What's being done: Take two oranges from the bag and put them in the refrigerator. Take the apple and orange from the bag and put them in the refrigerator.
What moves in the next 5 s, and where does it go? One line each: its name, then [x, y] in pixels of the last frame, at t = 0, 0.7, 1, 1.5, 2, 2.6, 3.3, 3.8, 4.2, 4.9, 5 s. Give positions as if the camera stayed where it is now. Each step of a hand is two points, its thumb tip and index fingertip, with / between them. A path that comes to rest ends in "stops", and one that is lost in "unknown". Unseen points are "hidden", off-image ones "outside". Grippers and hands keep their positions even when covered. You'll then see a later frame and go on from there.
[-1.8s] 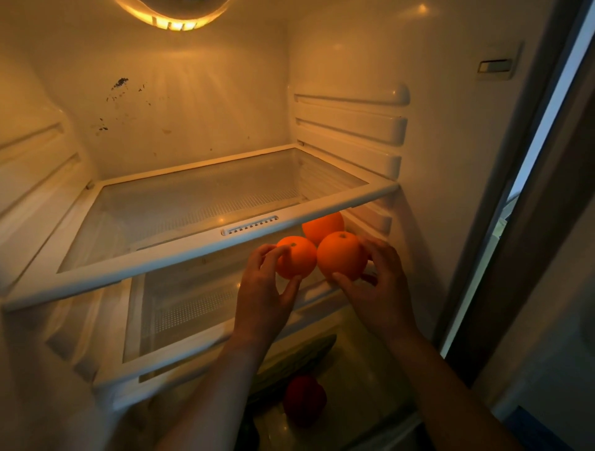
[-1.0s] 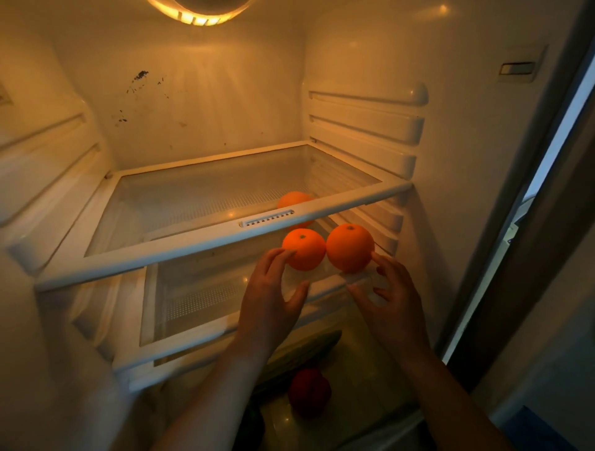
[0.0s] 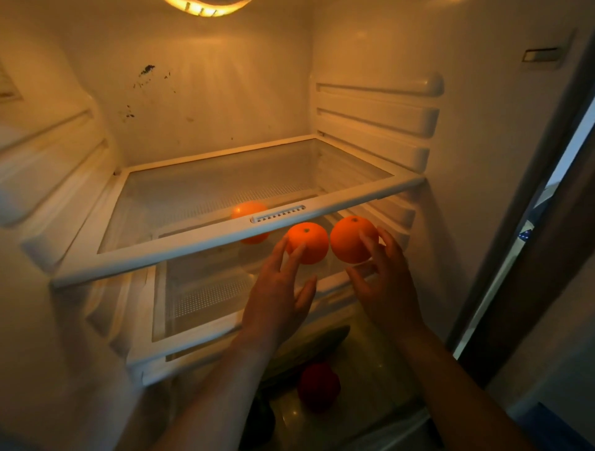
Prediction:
left hand: [315, 279]/[305, 237] [312, 282]/[304, 241] [285, 302]/[279, 265] [248, 328]/[240, 289] [254, 354]/[239, 310] outside/[249, 393] unknown
right hand: [350, 267]/[363, 228] [349, 270]/[370, 227] [341, 280]/[366, 243] [287, 312]/[306, 270] [306, 345]/[323, 307] outside/[345, 442] unknown

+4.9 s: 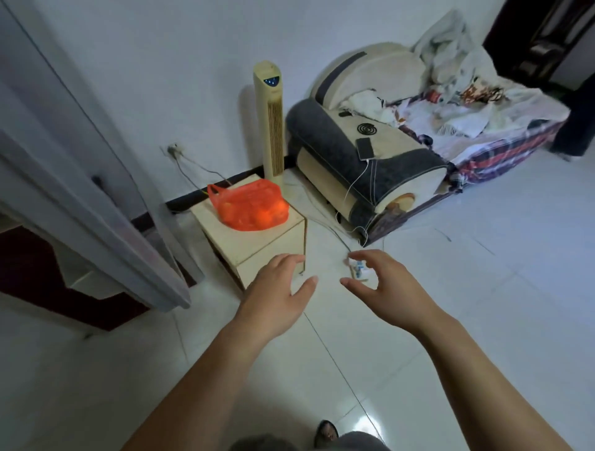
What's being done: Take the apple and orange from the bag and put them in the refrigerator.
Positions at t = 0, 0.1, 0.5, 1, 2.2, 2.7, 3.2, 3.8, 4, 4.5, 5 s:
red plastic bag: [251, 206] [251, 206] [251, 206] [251, 206] [251, 206] [252, 200] [247, 183] [250, 205] [243, 203] [242, 193] [245, 197]
left hand: [314, 275]/[305, 253] [310, 263]/[301, 244] [312, 190]/[303, 184] [281, 160]/[273, 161] [247, 198]/[236, 199] [237, 205]/[224, 207] [245, 185]/[236, 186] [266, 220]/[256, 209] [261, 211]/[246, 204] [251, 196]/[237, 194] [257, 199]/[250, 200]
right hand: [340, 276]/[345, 251] [342, 260]/[345, 236] [326, 183]/[332, 172] [303, 142]/[306, 137] [272, 186]/[269, 187] [278, 192]/[276, 185] [257, 166]/[253, 164] [272, 210]/[266, 196] [266, 200]/[258, 191] [269, 188]/[260, 180] [261, 191]/[258, 187]

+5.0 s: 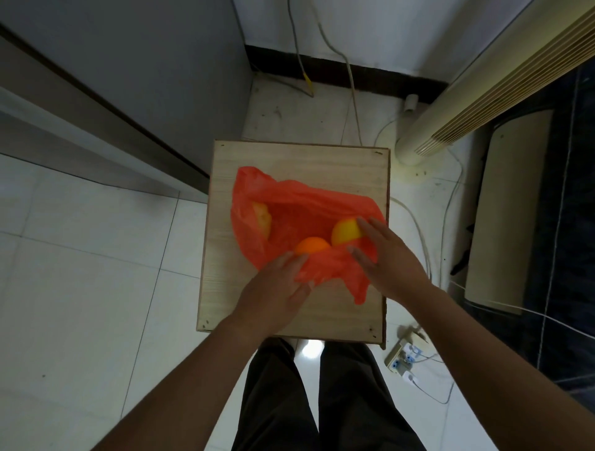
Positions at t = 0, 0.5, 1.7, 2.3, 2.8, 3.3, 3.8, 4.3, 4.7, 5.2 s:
orange: [312, 248] [312, 248] [312, 256] [307, 256] [289, 262] [366, 249] [395, 266] [504, 309] hidden hidden
yellow apple: [347, 232] [347, 232] [347, 232] [347, 232] [347, 232] [347, 232] [342, 256] [330, 261] hidden hidden
red plastic bag: [307, 229] [310, 242] [308, 240] [307, 247] [297, 242] [302, 240] stops
left hand: [315, 280]/[309, 247] [308, 308]/[305, 270] [320, 280]/[299, 231] [316, 278]/[291, 231] [301, 279]/[270, 230] [338, 253]/[313, 214] [346, 254]/[324, 246] [322, 249]/[279, 217] [307, 376]/[218, 285] unknown
right hand: [348, 245]/[358, 215] [353, 246]/[365, 219] [352, 259]/[368, 214] [345, 278]/[358, 234] [327, 273]/[341, 226] [346, 272]/[372, 215] [370, 290]/[394, 240] [384, 304]/[408, 228] outside/[470, 267] unknown

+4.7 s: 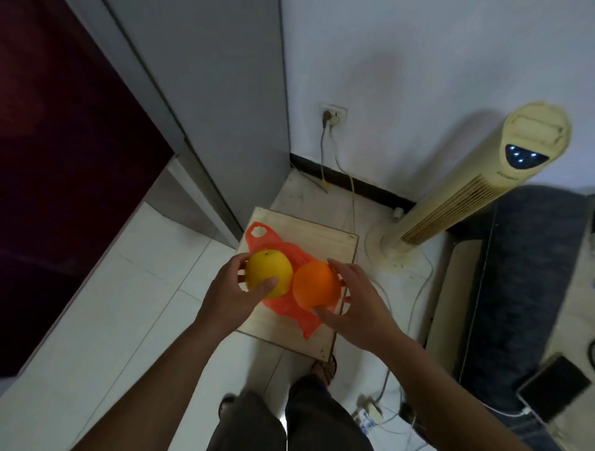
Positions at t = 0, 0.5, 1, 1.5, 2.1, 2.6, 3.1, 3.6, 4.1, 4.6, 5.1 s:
orange: [316, 285] outside outside outside outside outside outside outside outside outside outside
yellow apple: [269, 273] outside hidden hidden hidden outside outside outside outside outside outside
left hand: [275, 277]/[255, 252] [133, 433]/[100, 383] outside outside outside outside outside outside outside outside outside
right hand: [310, 311]/[326, 256] outside/[192, 383] outside outside outside outside outside outside outside outside outside

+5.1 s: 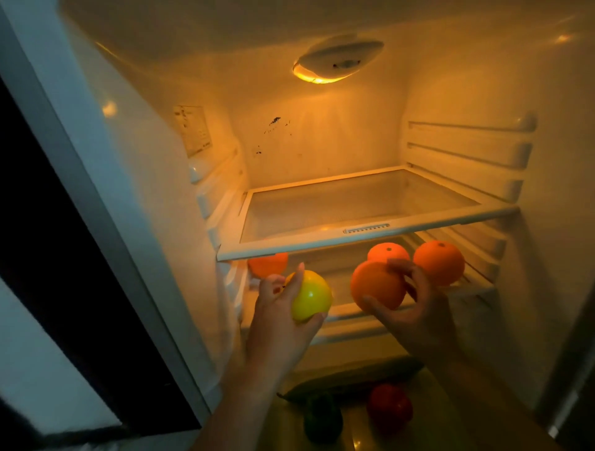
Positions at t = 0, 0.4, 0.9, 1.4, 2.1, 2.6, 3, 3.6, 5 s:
orange: [439, 264] [439, 264] [439, 264] [439, 264] [439, 264] [439, 264] [439, 264] [441, 250] [441, 253]
orange: [268, 263] [268, 263] [268, 263] [268, 263] [268, 263] [268, 263] [268, 263] [268, 263] [290, 263]
orange: [377, 286] [371, 291] [399, 285] [354, 280] [378, 278] [386, 270] [396, 257] stops
yellow apple: [308, 296] [311, 290] [342, 285] [300, 285] [326, 276] [343, 270] [351, 276] [362, 270] [360, 272]
left hand: [327, 311]/[300, 259] [324, 306]/[308, 268] [358, 303]/[341, 259] [316, 301]/[288, 255] [334, 296]/[313, 258] [350, 290]/[332, 252] [356, 300]/[341, 256] [369, 292]/[354, 251] [303, 272]/[281, 244]
right hand: [363, 299]/[387, 261] [359, 310]/[374, 268] [387, 303]/[416, 263] [346, 297]/[367, 260] [370, 294]/[396, 259] [377, 288]/[403, 253] [408, 290]/[434, 258] [429, 273]/[441, 242] [366, 293]/[383, 257]

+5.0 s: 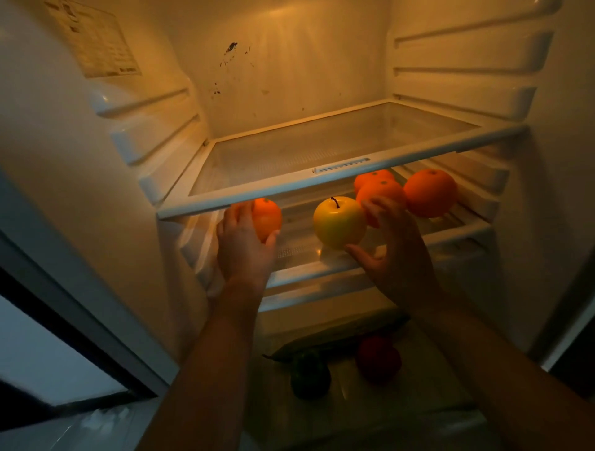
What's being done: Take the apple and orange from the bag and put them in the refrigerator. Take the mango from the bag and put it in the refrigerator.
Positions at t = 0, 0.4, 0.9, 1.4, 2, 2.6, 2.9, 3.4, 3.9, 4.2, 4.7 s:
orange: [260, 219] [283, 226] [287, 222] [271, 225] [277, 230] [277, 230] hidden hidden hidden hidden hidden
left hand: [276, 228]/[248, 198] [297, 245]/[276, 203] [303, 241]/[279, 201] [294, 265]/[260, 219] [305, 340]/[287, 292] outside outside unknown
right hand: [346, 245]/[365, 203] [334, 245]/[341, 201] [341, 241]/[347, 196] [348, 262]/[361, 225] [355, 344]/[372, 301] outside unknown

